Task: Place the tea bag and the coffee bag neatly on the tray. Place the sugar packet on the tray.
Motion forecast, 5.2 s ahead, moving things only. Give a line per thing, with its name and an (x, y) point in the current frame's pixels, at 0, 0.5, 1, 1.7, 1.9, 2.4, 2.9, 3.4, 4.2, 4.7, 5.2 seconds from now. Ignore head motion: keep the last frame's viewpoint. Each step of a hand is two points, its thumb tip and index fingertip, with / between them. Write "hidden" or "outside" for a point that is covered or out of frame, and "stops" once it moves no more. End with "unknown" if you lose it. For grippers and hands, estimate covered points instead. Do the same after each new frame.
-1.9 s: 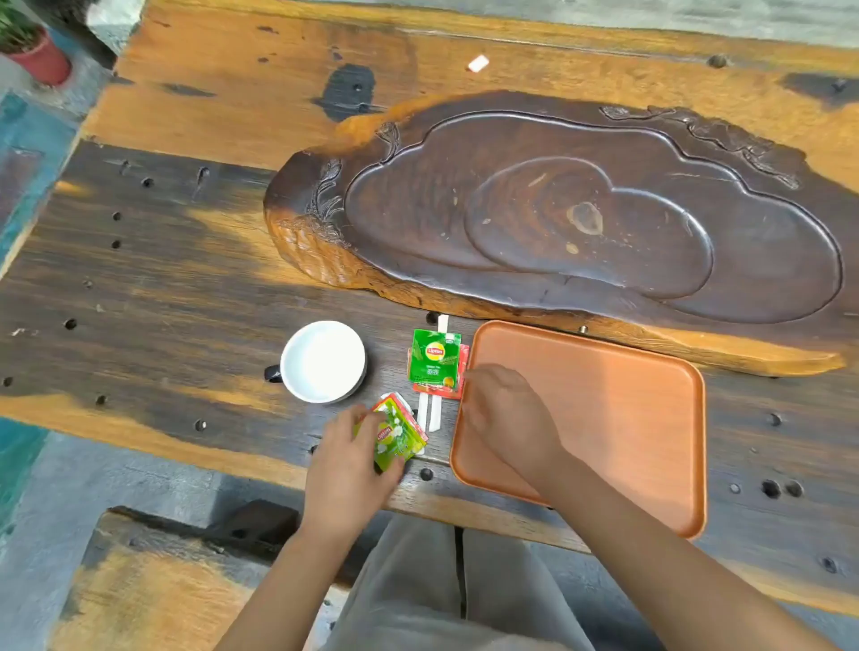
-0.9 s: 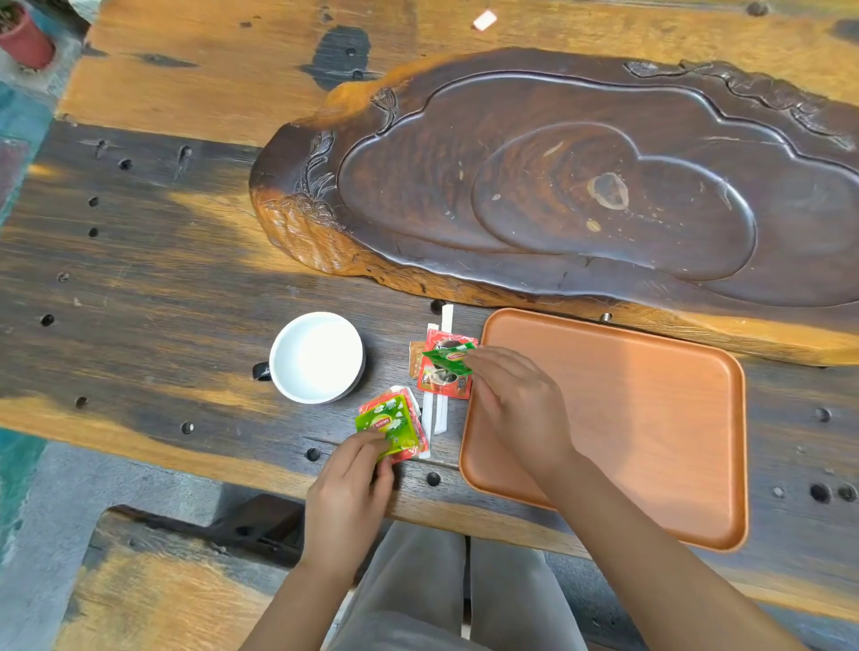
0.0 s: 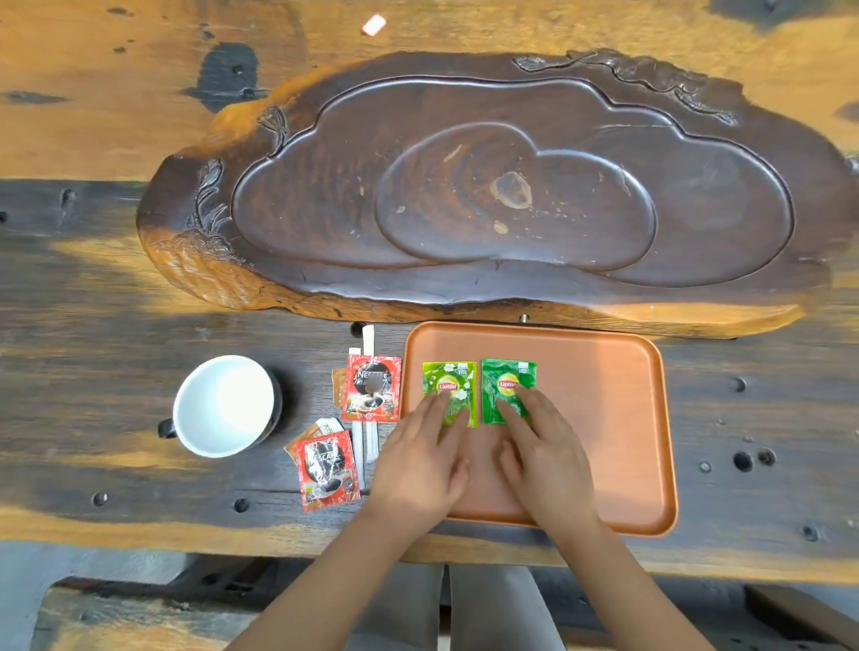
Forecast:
light green Lipton tea bag: (450, 393) (450, 357) stops
dark green Lipton tea bag: (509, 391) (510, 360) stops
red Nescafe coffee sachet: (326, 468) (326, 468) (326, 468) (330, 469) (328, 467) (434, 438) (443, 440) (446, 432) (435, 427) stops
red Nescafe coffee sachet: (372, 388) (372, 388) (372, 388) (368, 387) (368, 389) (497, 421) (501, 440) (511, 433) stops
brown sugar packet: (310, 436) (310, 436) (310, 436) (310, 436) (310, 436) (310, 436) (310, 436) (310, 436) (321, 446) (316, 445) (351, 453)
brown sugar packet: (340, 387) (340, 387) (340, 387) (340, 387) (340, 387) (340, 387) (340, 387) (340, 387) (340, 387) (351, 386) (404, 400)
left hand: (461, 460)/(459, 418) (456, 425)/(455, 385) (460, 427)/(459, 381) (336, 511)/(336, 455) (339, 501)/(334, 452) (440, 473)/(442, 421) (443, 482)/(450, 439) (442, 471)/(454, 434) (351, 471)/(342, 438) (316, 478)/(313, 452) (344, 476)/(347, 457)
right hand: (514, 442)/(504, 406) (516, 411)/(506, 377) (515, 398)/(508, 371) (393, 429)/(379, 387) (383, 427)/(373, 389) (496, 450)/(501, 412) (497, 477)/(503, 435) (511, 471)/(508, 429) (429, 413)/(426, 384) (391, 403)/(373, 390) (426, 410)/(423, 410)

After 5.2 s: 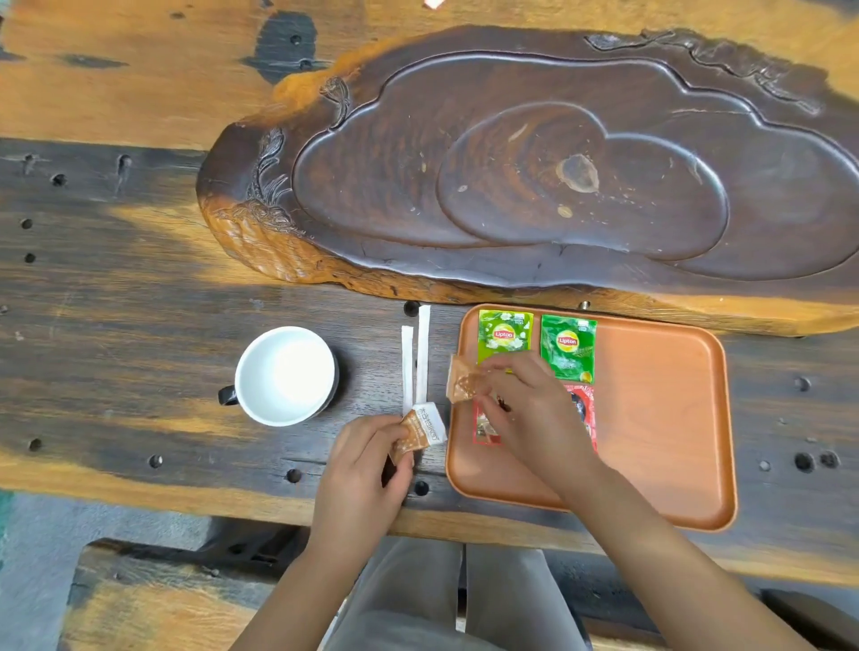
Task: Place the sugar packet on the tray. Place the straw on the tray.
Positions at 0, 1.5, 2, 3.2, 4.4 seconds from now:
brown sugar packet: (419, 428) (501, 472) hidden (498, 474) (498, 474)
brown sugar packet: (468, 380) (569, 480) (578, 481) stops
white paper-wrapped straw: (408, 383) (408, 383) (408, 383) (431, 364) (667, 404)
white paper-wrapped straw: (423, 364) (423, 364) (423, 364) (488, 383) (682, 426)
left hand: (404, 451)/(405, 434) (469, 500)/(477, 470) (416, 448)/(399, 435) (431, 416)/(429, 418) (656, 475)/(660, 447)
right hand: (487, 391)/(484, 391) (570, 513)/(562, 484) (435, 439)/(422, 405) (490, 417)/(490, 399) (721, 447)/(709, 411)

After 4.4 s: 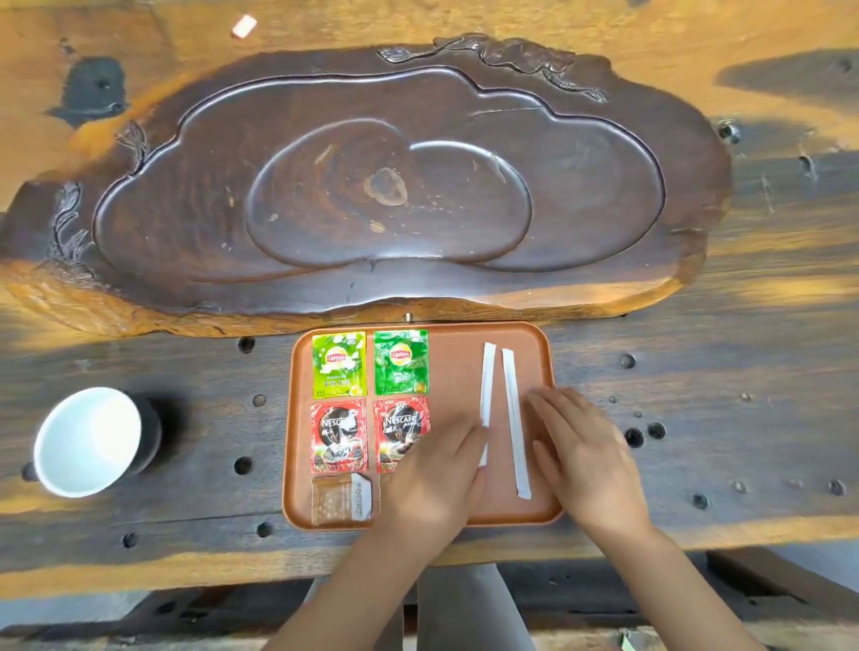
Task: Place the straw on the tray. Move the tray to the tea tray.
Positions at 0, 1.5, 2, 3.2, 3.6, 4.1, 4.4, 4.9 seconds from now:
white paper-wrapped straw: (486, 404) (424, 172) stops
orange plastic tray: (423, 424) (425, 423) (427, 426) (381, 190) (384, 176) stops
left hand: (481, 477)/(486, 448) (415, 433)/(419, 398) (292, 459)/(298, 450) (231, 230)/(246, 219) (245, 208)/(254, 199) (246, 208)/(256, 198) (248, 215)/(257, 209) (234, 286)/(243, 276)
right hand: (543, 438)/(536, 403) (540, 412)/(545, 382) (562, 432)/(550, 408) (526, 186)/(505, 167) (520, 170)/(504, 154) (519, 172)/(504, 155) (513, 174)/(504, 159) (454, 264)/(450, 252)

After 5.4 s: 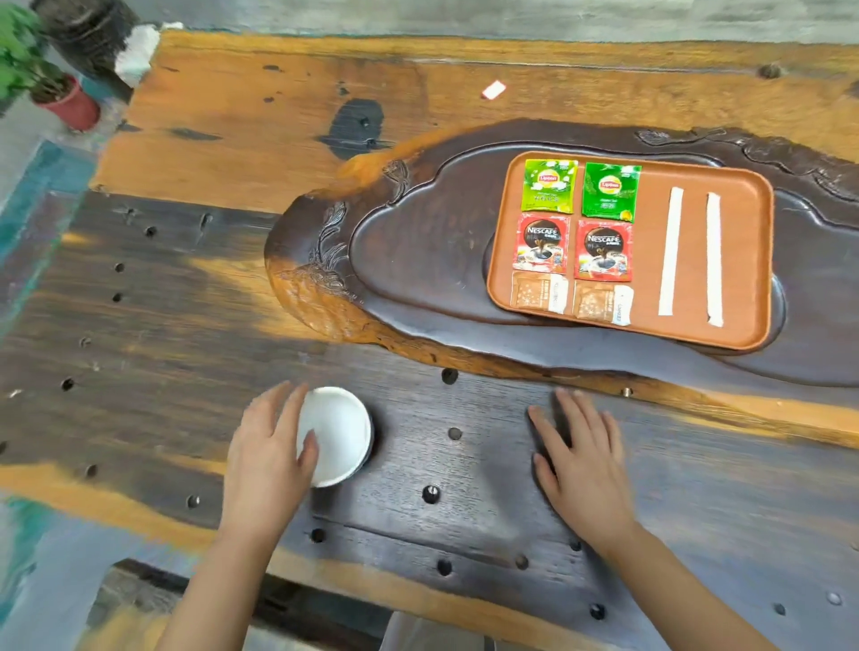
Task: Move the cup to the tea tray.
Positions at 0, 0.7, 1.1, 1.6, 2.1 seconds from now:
black cup with white interior: (330, 436) (342, 417) (390, 324) (452, 220) (454, 217)
left hand: (307, 436)/(299, 395) (295, 439)/(300, 444) (335, 329)/(340, 334) (397, 221)/(399, 223) (402, 213)/(405, 215)
right hand: (546, 453)/(541, 417) (514, 445)/(516, 402) (514, 452)/(514, 402) stops

